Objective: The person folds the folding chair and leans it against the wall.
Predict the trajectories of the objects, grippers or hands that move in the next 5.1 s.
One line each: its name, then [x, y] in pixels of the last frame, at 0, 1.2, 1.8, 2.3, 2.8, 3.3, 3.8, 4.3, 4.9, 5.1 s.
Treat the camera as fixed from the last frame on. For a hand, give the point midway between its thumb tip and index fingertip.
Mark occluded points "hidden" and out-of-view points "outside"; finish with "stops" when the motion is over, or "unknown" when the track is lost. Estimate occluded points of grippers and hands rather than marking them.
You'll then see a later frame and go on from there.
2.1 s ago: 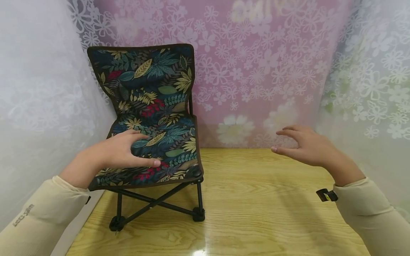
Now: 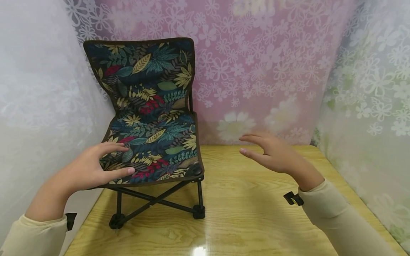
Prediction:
left hand: [137, 160] [125, 166] [117, 173] [118, 180] [117, 180] [116, 184] stops
right hand: [244, 145] [210, 151] [193, 162] [185, 171] [180, 175] stops

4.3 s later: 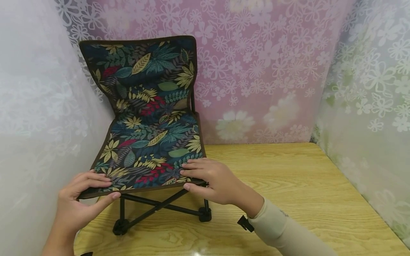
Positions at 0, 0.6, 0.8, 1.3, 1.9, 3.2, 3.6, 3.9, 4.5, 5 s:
leaf-patterned folding chair: [155, 127] [152, 129] [151, 129] [148, 128] [146, 129] [142, 130] [140, 130] [140, 130] [137, 130] [135, 132]

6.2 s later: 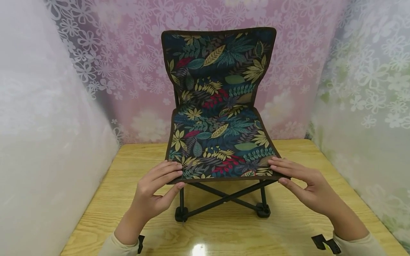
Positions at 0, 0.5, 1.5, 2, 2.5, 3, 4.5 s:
left hand: [187, 180] [188, 179] [189, 176] [190, 175] [191, 172] [192, 169] [196, 162]
right hand: [279, 174] [279, 175] [278, 173] [278, 172] [276, 170] [275, 167] [271, 161]

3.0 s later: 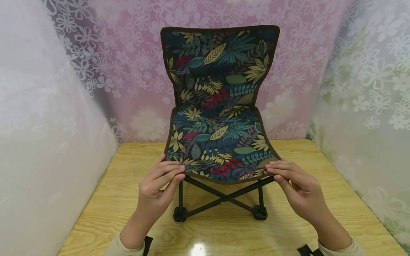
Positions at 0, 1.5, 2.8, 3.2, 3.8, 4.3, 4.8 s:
leaf-patterned folding chair: [217, 122] [219, 121] [218, 119] [217, 118] [217, 116] [216, 113] [215, 111]
left hand: [188, 174] [192, 166] [194, 161] [195, 158] [197, 152] [200, 148] [202, 143]
right hand: [276, 173] [272, 166] [268, 159] [266, 156] [264, 152] [261, 146] [258, 141]

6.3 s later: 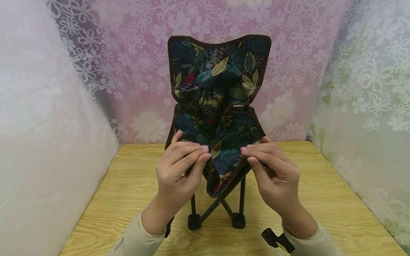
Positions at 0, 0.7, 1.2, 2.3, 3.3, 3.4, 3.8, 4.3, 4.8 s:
left hand: [213, 155] [220, 153] [228, 154] [212, 157] [214, 154] [214, 152] [219, 150] [218, 153] [215, 159]
right hand: [249, 156] [242, 153] [235, 154] [249, 158] [244, 155] [240, 153] [235, 150] [238, 153] [249, 153]

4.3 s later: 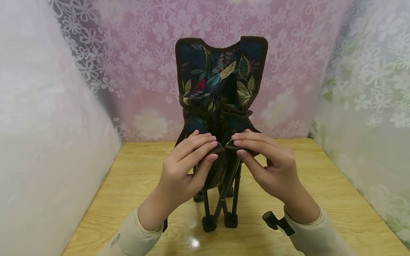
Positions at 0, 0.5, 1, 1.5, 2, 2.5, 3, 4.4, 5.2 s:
left hand: [221, 151] [219, 156] [204, 160] [204, 172] [205, 182] [208, 194] [210, 197] [214, 222] [213, 228]
right hand: [241, 150] [252, 150] [269, 151] [264, 169] [255, 178] [247, 186] [242, 194] [234, 212] [236, 219]

